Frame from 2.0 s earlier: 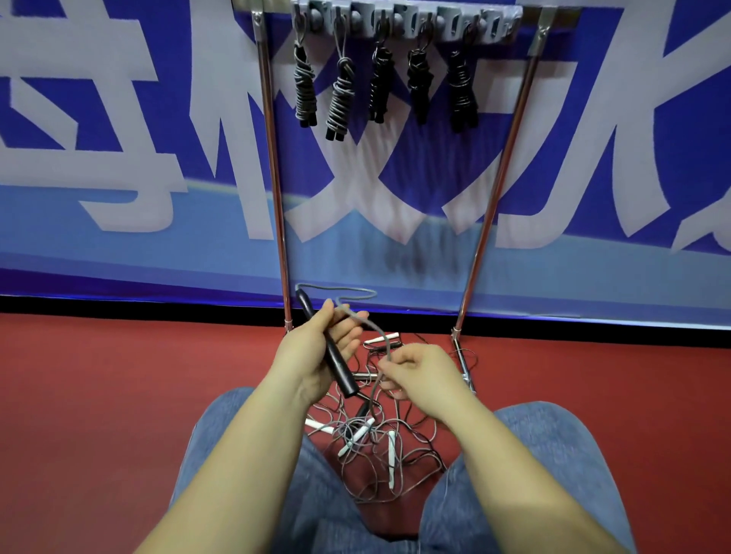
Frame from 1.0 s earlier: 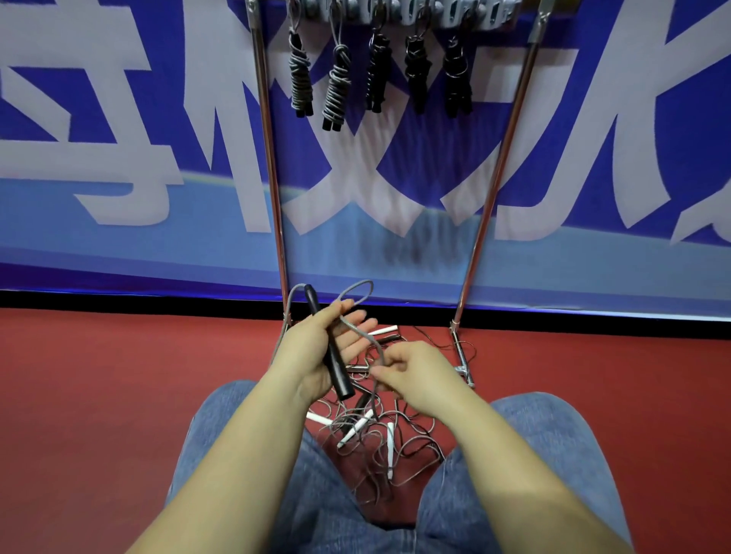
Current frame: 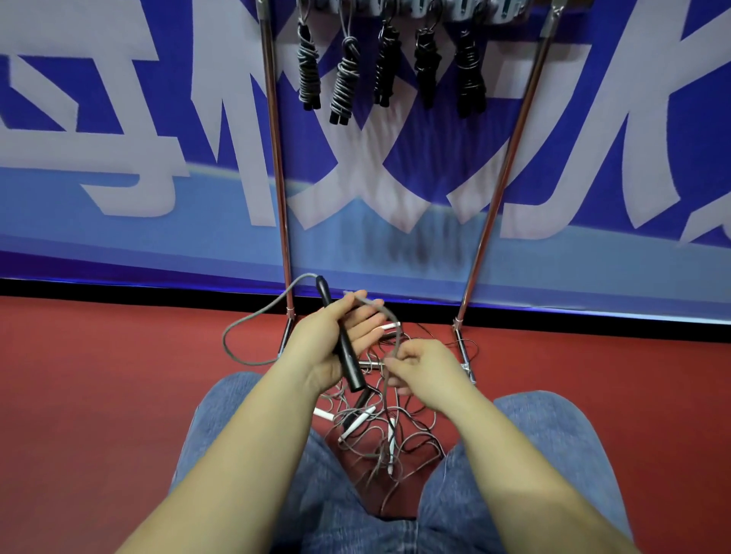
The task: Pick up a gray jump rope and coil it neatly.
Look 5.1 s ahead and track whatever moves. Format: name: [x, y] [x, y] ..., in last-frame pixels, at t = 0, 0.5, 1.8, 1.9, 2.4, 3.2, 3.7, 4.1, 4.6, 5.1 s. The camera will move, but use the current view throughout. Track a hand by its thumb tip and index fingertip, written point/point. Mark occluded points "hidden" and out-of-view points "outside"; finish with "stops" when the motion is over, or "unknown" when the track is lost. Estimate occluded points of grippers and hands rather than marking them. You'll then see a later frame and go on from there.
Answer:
gray jump rope with black handles: [343, 338] [361, 357] [340, 343] [340, 340] [366, 365] [343, 365] [373, 370] [341, 350] [345, 348] [357, 360]
left hand: [358, 294]/[372, 296] [389, 334]/[394, 338] [355, 302]/[364, 299] [356, 296]/[364, 293] [395, 356]/[400, 358] [371, 338]/[379, 332] [405, 371]/[412, 367] [360, 309]/[362, 306] [368, 313]/[375, 300] [384, 338]/[391, 333]
right hand: [382, 357]/[386, 370] [421, 304]/[416, 302] [363, 365]/[363, 370] [362, 367]/[364, 373] [444, 305]/[439, 310] [412, 320]/[405, 324] [453, 302]/[447, 302] [384, 381]/[383, 378] [405, 332]/[397, 347] [422, 304]/[411, 307]

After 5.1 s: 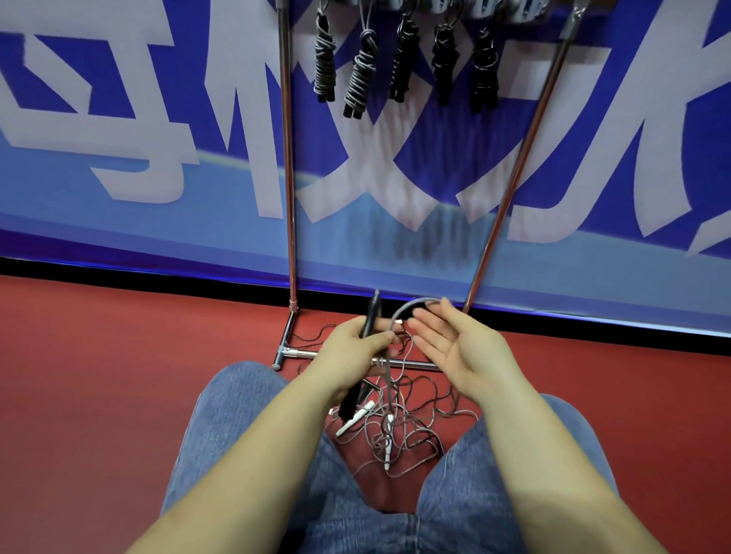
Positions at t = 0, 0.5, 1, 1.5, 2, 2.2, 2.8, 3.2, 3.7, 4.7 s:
gray jump rope with black handles: [364, 354] [348, 338] [369, 349] [356, 336] [354, 354] [349, 347] [371, 361] [357, 345] [368, 358] [376, 327]
left hand: [392, 334]/[399, 329] [363, 295]/[372, 289] [397, 329]/[404, 325] [373, 299]/[379, 291] [377, 340]/[385, 329] [370, 316]/[377, 306] [405, 347]/[416, 341] [380, 312]/[386, 301] [397, 338]/[409, 329] [388, 294]/[404, 294]
right hand: [432, 301]/[421, 303] [403, 337]/[399, 349] [437, 299]/[425, 302] [395, 360]/[395, 370] [441, 293]/[423, 300] [390, 343]/[389, 342] [446, 298]/[437, 302] [394, 363]/[394, 343] [435, 306]/[421, 311] [399, 301]/[392, 301]

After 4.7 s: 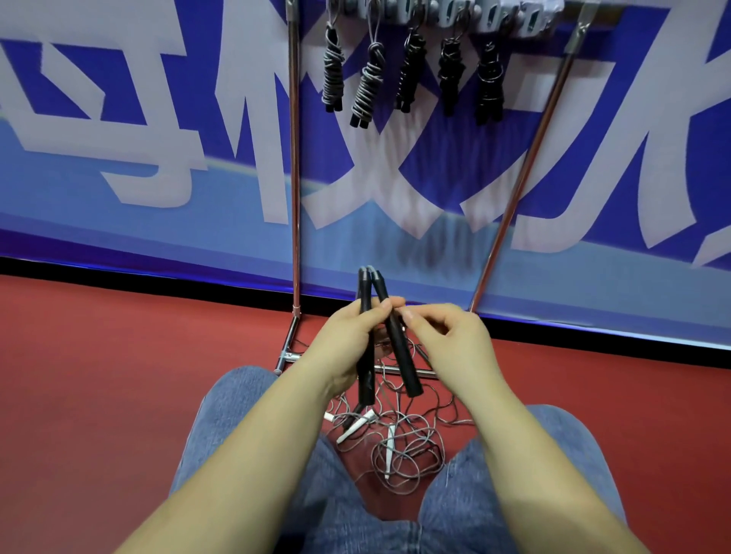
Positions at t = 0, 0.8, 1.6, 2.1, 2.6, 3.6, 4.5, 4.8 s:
gray jump rope with black handles: [380, 335] [414, 345] [332, 291] [379, 354] [401, 345] [429, 310] [383, 306] [361, 325]
left hand: [393, 302]/[408, 302] [413, 367]/[419, 374] [341, 268]/[351, 284] [377, 380]/[376, 383] [402, 385]/[404, 396] [413, 314]/[389, 288] [337, 255]/[357, 278] [356, 293]/[361, 302]
right hand: [404, 310]/[396, 309] [480, 284]/[472, 316] [381, 331]/[377, 370] [384, 333]/[399, 334] [396, 285]/[388, 325] [460, 263]/[431, 281] [354, 332]/[353, 352] [355, 331]/[351, 329]

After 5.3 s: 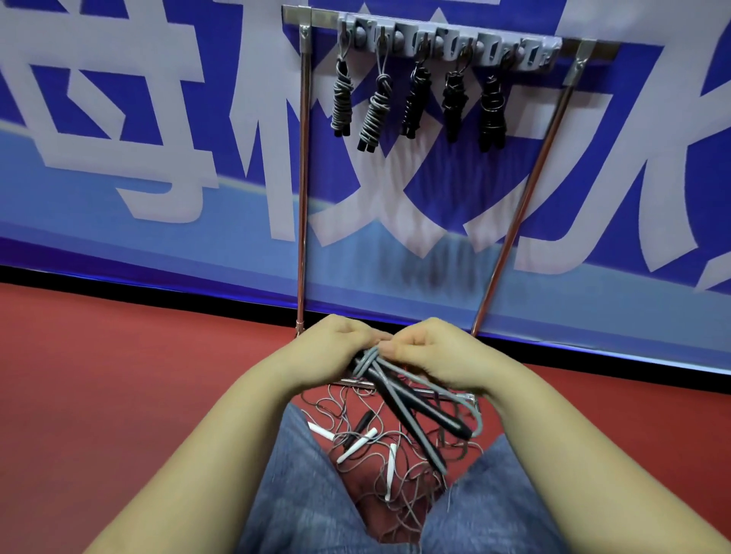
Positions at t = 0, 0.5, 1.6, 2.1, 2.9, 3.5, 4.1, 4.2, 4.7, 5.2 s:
gray jump rope with black handles: [394, 388] [416, 332] [404, 371] [385, 328] [410, 349] [387, 309] [377, 341] [379, 345] [405, 323] [363, 323]
left hand: [376, 340]/[399, 351] [368, 300]/[391, 310] [376, 321]/[401, 324] [347, 288]/[364, 310] [378, 291]/[388, 314] [345, 272]/[361, 292] [360, 287]/[363, 314] [366, 287]/[368, 314] [365, 267]/[377, 294] [333, 279]/[336, 307]
right hand: [369, 349]/[391, 376] [367, 358]/[362, 379] [375, 328]/[384, 364] [363, 344]/[349, 383] [390, 306]/[402, 353] [378, 324]/[361, 361] [372, 323]/[393, 344] [374, 318]/[399, 347] [395, 293]/[394, 332] [365, 346]/[352, 385]

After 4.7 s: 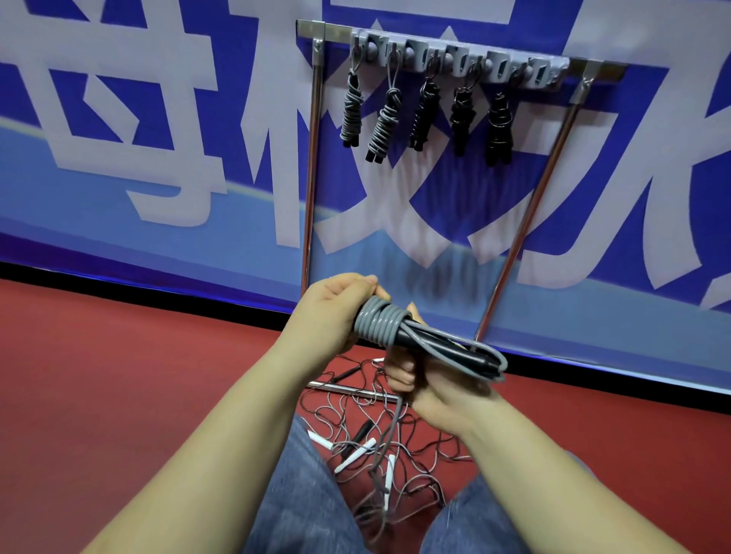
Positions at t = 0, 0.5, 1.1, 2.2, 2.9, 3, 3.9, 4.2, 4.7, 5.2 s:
gray jump rope with black handles: [411, 335] [369, 333] [387, 361] [370, 340] [393, 367] [401, 365] [359, 322] [372, 331] [410, 329] [392, 326]
left hand: [373, 278]/[384, 305] [340, 288]/[342, 316] [378, 306]/[379, 332] [342, 293]/[348, 317] [378, 301]/[379, 328] [383, 296]/[384, 325] [319, 272]/[329, 299] [343, 279]/[349, 306] [370, 266]/[384, 296] [346, 273]/[362, 301]
right hand: [402, 304]/[401, 344] [371, 357]/[357, 395] [393, 354]/[404, 377] [379, 377]/[381, 392] [406, 347]/[418, 386] [410, 334]/[414, 385] [390, 356]/[381, 369] [414, 324]/[413, 327] [434, 298]/[437, 346] [417, 355]/[396, 390]

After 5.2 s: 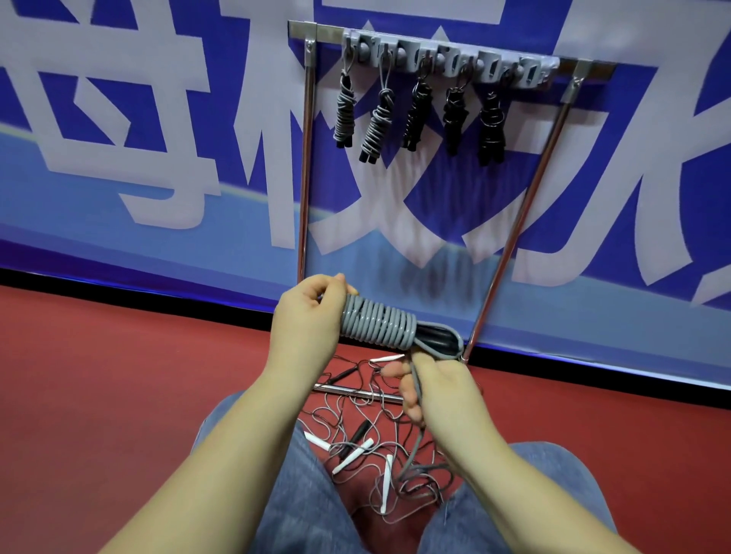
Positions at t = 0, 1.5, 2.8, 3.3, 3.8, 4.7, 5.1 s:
gray jump rope with black handles: [386, 327] [379, 322] [385, 325] [379, 321] [393, 325] [375, 344] [358, 331]
left hand: [340, 274]/[356, 301] [327, 275]/[347, 300] [340, 285]/[351, 309] [325, 291]/[344, 308] [377, 318]/[375, 344] [403, 373]/[387, 366] [386, 348]/[370, 344]
right hand: [411, 355]/[391, 390] [411, 348]/[407, 377] [422, 290]/[426, 347] [419, 304]/[408, 349] [438, 302]/[454, 334] [405, 316]/[410, 349] [409, 338]/[414, 335]

